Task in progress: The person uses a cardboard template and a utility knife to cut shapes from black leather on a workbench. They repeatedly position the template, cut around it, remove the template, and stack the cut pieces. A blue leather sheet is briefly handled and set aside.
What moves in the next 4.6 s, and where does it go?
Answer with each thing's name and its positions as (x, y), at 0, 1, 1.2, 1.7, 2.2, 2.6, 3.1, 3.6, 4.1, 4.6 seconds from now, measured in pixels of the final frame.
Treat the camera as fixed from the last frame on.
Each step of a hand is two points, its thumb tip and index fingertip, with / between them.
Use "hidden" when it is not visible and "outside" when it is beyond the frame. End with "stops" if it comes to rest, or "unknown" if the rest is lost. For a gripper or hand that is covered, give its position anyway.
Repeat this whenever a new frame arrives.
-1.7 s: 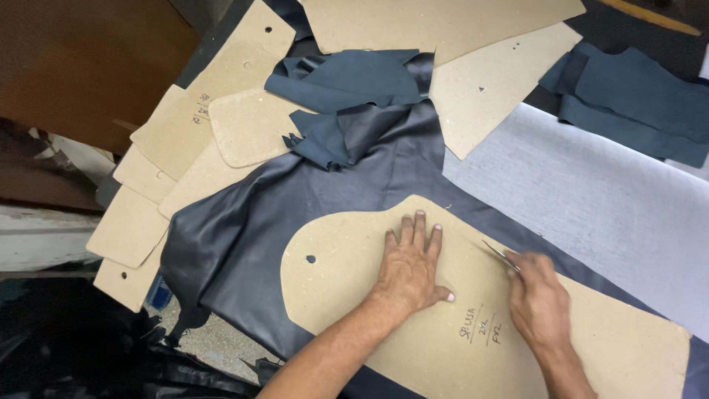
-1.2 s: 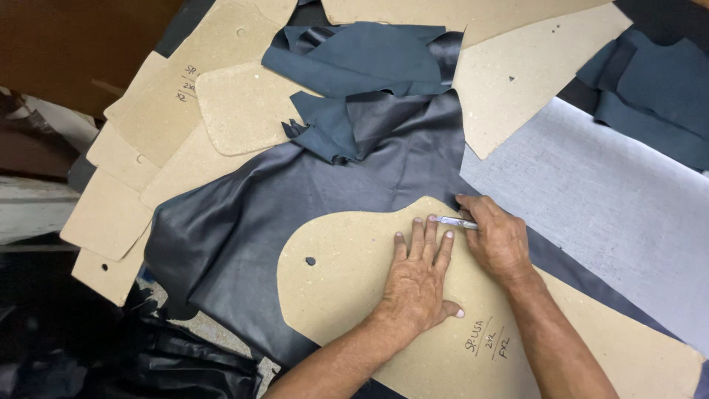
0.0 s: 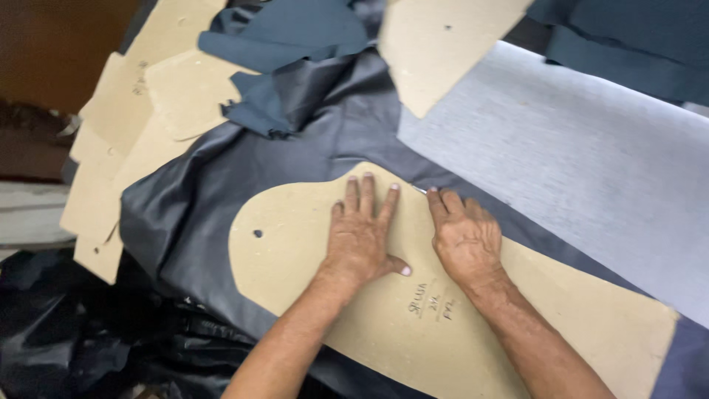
silver utility knife: (424, 192) (654, 327) outside outside (638, 321) (267, 246) (246, 246) (254, 198) (331, 177) (417, 123)
left hand: (408, 277)/(392, 186) outside/(624, 337) outside/(621, 342) outside/(625, 340) (369, 264)/(349, 211) (332, 236)/(304, 195) (336, 249)/(308, 199) (345, 258)/(328, 222) (337, 253)/(311, 207) (341, 258)/(314, 211)
right hand: (452, 226)/(440, 194) (655, 342)/(661, 325) outside outside (609, 303)/(623, 283) (293, 239)/(274, 232) (243, 225)/(270, 193) (267, 224)/(244, 218) (342, 197)/(319, 172) (424, 146)/(394, 129)

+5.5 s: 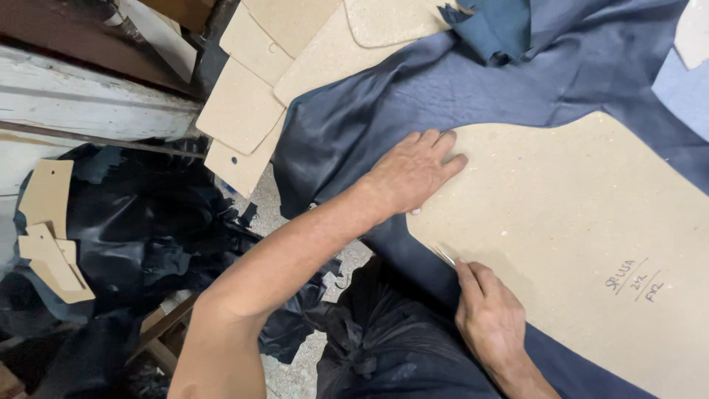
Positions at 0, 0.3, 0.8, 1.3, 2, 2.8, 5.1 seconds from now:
large cardboard sleeve template: (615, 255) (615, 255) (615, 255) (615, 255) (615, 255) (615, 255) (272, 332)
silver utility knife: (449, 257) (418, 240) (515, 306) outside outside outside hidden
left hand: (422, 198)/(465, 158) (435, 171)/(486, 155) (396, 201)/(461, 154) (379, 196)/(431, 139) (382, 190)/(435, 129) (700, 386)/outside (256, 389)/(251, 372)
right hand: (469, 287)/(461, 261) (436, 275)/(429, 242) (493, 328)/(492, 296) outside outside outside unknown

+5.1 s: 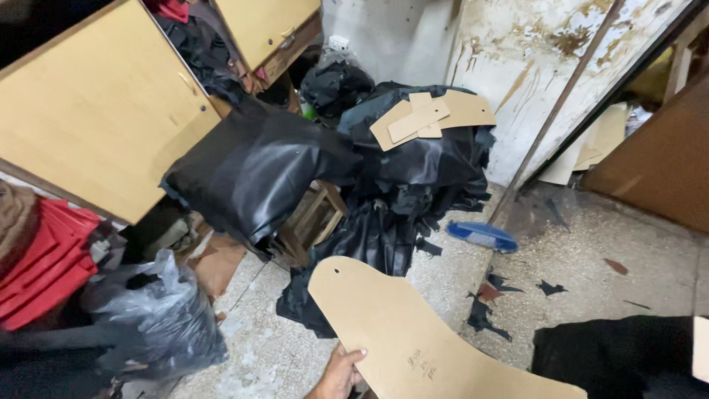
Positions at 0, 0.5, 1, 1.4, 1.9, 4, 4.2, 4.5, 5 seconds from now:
large cardboard sleeve template: (421, 349) (424, 109) (439, 121) hidden hidden hidden hidden hidden hidden
left hand: (366, 345)/(366, 326) (386, 114)/(368, 113) outside outside outside unknown

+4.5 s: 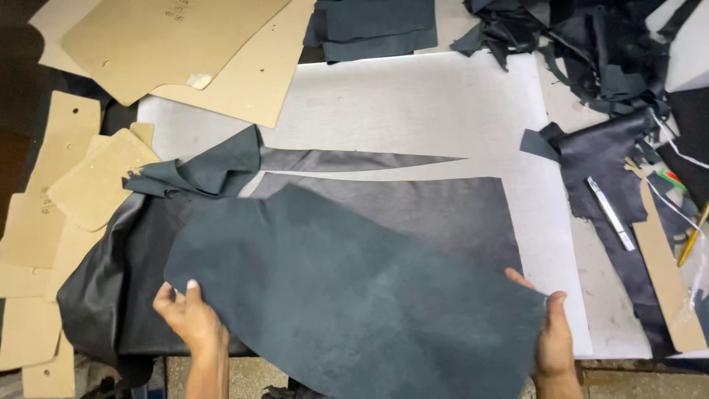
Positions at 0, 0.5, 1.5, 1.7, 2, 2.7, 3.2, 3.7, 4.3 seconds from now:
black leather sleeve panel: (421, 216) (438, 218) (475, 222) (438, 221) (391, 220) outside outside stops
teal-backed leather sleeve panel: (354, 299) (353, 255) (388, 215) (437, 220) (391, 220) outside outside stops
ragged black leather offcut: (604, 166) (604, 166) (604, 166) (604, 166) (604, 166) (584, 182) (612, 139) (344, 281) (402, 240)
left hand: (188, 278)/(167, 272) (304, 284)/(284, 254) (411, 264)/(393, 236) (379, 247)/(353, 235) (369, 251)/(365, 229) outside (458, 165)/(457, 120) (320, 292)/(317, 263) (349, 261)/(344, 230)
right hand: (539, 289)/(510, 270) (487, 227)/(519, 189) (476, 234)/(491, 220) (467, 235)/(482, 213) (394, 279)/(390, 250) (602, 235)/(626, 243) (609, 136)/(617, 125) (379, 259)/(364, 244) (469, 240)/(478, 221)

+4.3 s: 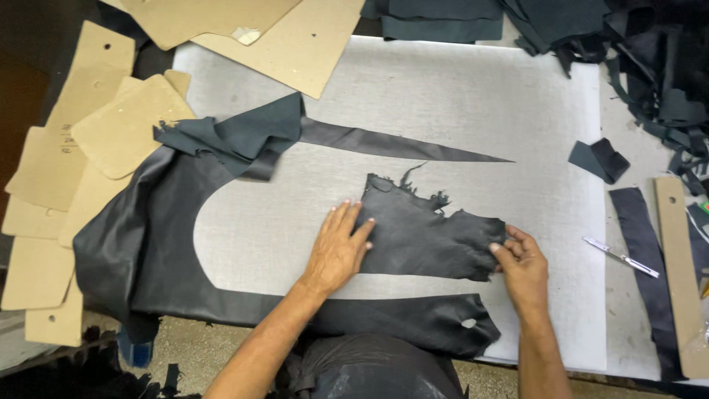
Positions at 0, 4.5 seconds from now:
silver utility knife: (623, 257) (528, 266)
ragged black leather offcut: (430, 235) (446, 244)
left hand: (373, 248)/(373, 216) (176, 181)/(152, 163)
right hand: (497, 245)/(507, 227) (514, 255)/(521, 259)

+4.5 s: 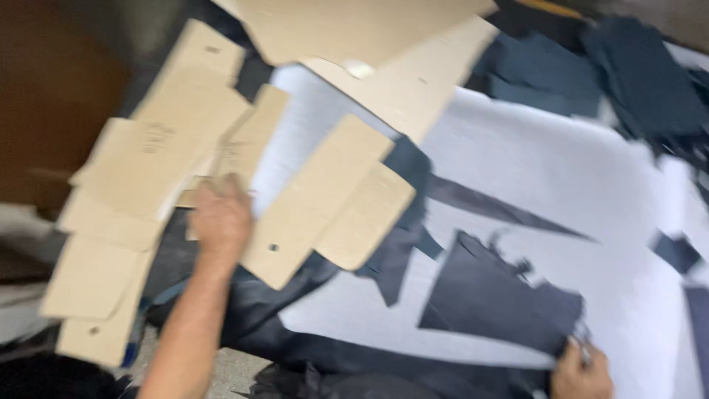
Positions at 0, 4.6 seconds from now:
bunch of cardboard templates: (133, 177) (298, 141)
notched cardboard template: (244, 150) (302, 173)
left hand: (250, 193)/(230, 171) (300, 190)/(310, 168)
right hand: (575, 329)/(580, 334) (586, 346)/(586, 351)

